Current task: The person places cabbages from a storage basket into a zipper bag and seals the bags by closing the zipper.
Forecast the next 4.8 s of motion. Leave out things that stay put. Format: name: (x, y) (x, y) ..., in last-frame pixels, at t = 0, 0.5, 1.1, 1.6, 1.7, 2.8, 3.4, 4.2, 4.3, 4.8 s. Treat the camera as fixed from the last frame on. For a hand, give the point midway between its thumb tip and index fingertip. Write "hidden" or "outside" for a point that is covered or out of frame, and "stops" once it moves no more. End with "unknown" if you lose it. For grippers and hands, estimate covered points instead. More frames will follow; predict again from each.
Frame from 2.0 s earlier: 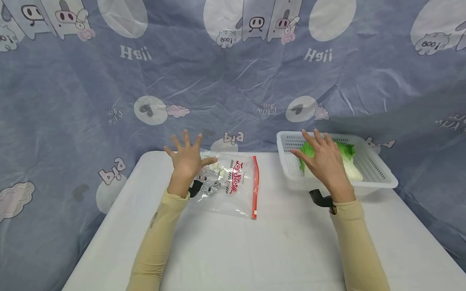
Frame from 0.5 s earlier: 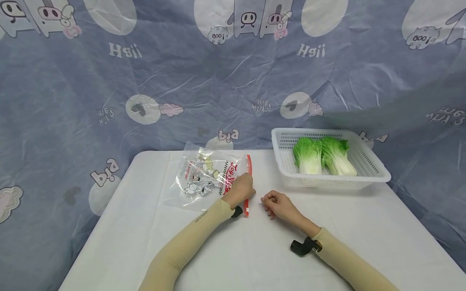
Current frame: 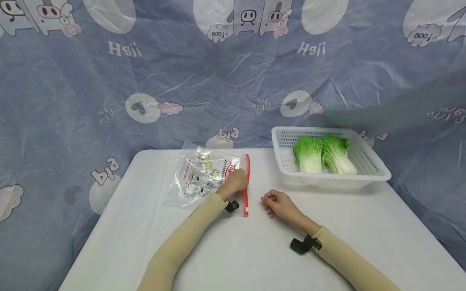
clear zipper bag with red seal: (208, 179) (205, 177) (200, 171) (199, 171) (198, 172) (198, 176) (199, 177) stops
green and white cabbage: (308, 154) (308, 154) (308, 154) (308, 154) (308, 154) (308, 154) (306, 154) (309, 132) (309, 129) (292, 132)
left hand: (250, 182) (241, 175) (220, 147) (217, 149) (220, 153) (234, 165) (237, 167) (235, 164) (235, 164) (239, 160)
right hand: (268, 201) (253, 184) (241, 174) (239, 176) (238, 174) (315, 149) (315, 159) (319, 133) (320, 129) (298, 134)

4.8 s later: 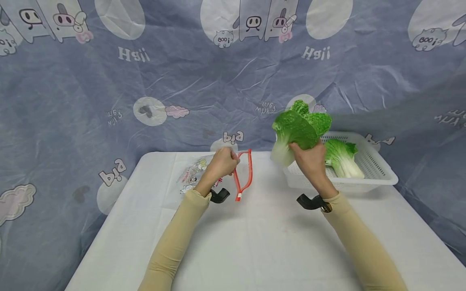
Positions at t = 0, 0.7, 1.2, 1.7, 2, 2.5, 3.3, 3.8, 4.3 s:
clear zipper bag with red seal: (208, 177) (220, 178) (224, 179) (224, 180) (220, 180) (222, 180) (242, 175) (250, 169) (252, 166)
green and white cabbage: (296, 134) (254, 162) (251, 173) (247, 174) (246, 175) (247, 175) (248, 168) (255, 162) (254, 159)
left hand: (243, 163) (240, 156) (245, 155) (247, 157) (245, 155) (245, 155) (244, 143) (244, 165) (244, 170)
right hand: (303, 137) (261, 166) (253, 176) (247, 169) (250, 181) (264, 172) (268, 164) (278, 158) (280, 156)

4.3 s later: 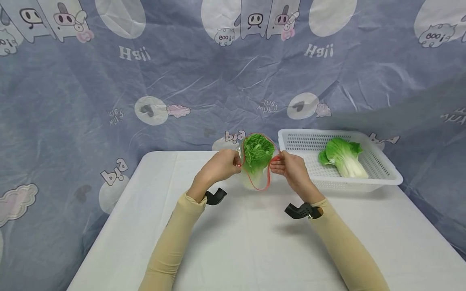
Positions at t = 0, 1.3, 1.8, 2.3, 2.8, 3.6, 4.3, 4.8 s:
clear zipper bag with red seal: (253, 166) (254, 159) (250, 178) (244, 187) (238, 187) (230, 191) stops
green and white cabbage: (256, 159) (256, 167) (257, 174) (247, 181) (241, 186) (237, 191) stops
left hand: (245, 170) (237, 136) (247, 160) (258, 165) (252, 168) (252, 171) stops
right hand: (282, 156) (295, 148) (283, 152) (273, 160) (271, 165) (328, 153) unknown

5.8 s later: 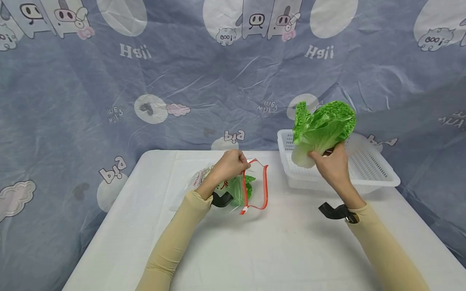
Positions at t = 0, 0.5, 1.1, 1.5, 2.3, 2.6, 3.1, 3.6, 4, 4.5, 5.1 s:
clear zipper bag with red seal: (229, 188) (228, 188) (230, 187) (229, 192) (235, 189) (238, 191) (240, 189) (248, 186) (259, 186) (274, 180) (267, 177)
green and white cabbage: (237, 189) (234, 190) (230, 188) (228, 191) (227, 188) (228, 188) (227, 186) (239, 193) (249, 199) (263, 192) (258, 186)
green and white cabbage: (320, 134) (275, 164) (260, 180) (250, 192) (249, 187) (249, 189) (247, 187) (248, 182) (262, 174) (281, 168) (278, 157)
left hand: (253, 167) (255, 161) (259, 160) (263, 168) (256, 161) (257, 162) (254, 155) (247, 143) (247, 142) (257, 176) (261, 164)
right hand: (324, 144) (279, 174) (261, 188) (255, 196) (270, 200) (271, 177) (272, 179) (280, 174) (294, 159) (310, 154) (312, 152)

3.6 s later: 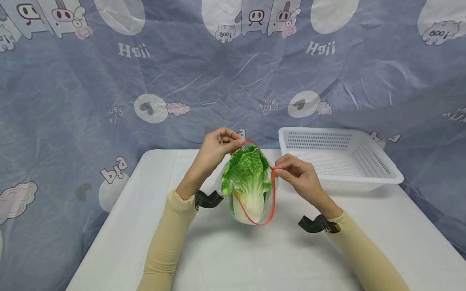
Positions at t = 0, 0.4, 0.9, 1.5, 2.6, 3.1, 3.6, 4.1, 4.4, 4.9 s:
clear zipper bag with red seal: (249, 185) (260, 185) (275, 179) (268, 176) (268, 173) (261, 166) (260, 157) (261, 160) (263, 161) (264, 165)
green and white cabbage: (240, 192) (250, 199) (264, 191) (259, 185) (264, 185) (254, 178) (245, 160) (243, 164) hidden hidden
green and white cabbage: (248, 181) (263, 173) (282, 166) (279, 156) (273, 148) (266, 149) (267, 143) (266, 150) (268, 153) (267, 157)
left hand: (247, 141) (248, 141) (258, 175) (262, 163) (247, 134) (249, 133) (244, 129) (242, 135) (249, 143) (253, 158)
right hand: (281, 172) (295, 157) (311, 152) (313, 150) (317, 144) (303, 143) (300, 142) stops

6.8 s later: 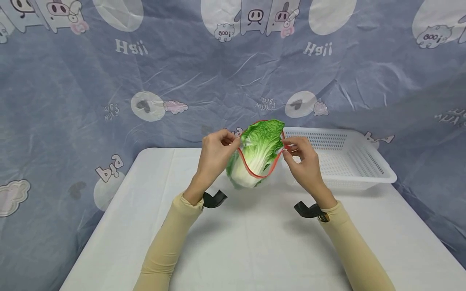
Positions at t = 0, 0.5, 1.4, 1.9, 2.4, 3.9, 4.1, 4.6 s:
clear zipper bag with red seal: (255, 159) (256, 161) (259, 160) (258, 163) (257, 164) (260, 174) stops
green and white cabbage: (236, 171) (238, 175) (266, 174) (264, 181) (265, 178) (270, 187) stops
green and white cabbage: (257, 153) (259, 155) (260, 151) (258, 155) (259, 157) (260, 173) stops
left hand: (244, 141) (248, 144) (242, 139) (246, 140) (256, 145) (267, 162) (265, 164) (263, 158)
right hand: (289, 147) (286, 152) (293, 149) (289, 156) (286, 155) (278, 164) (276, 166) (280, 160)

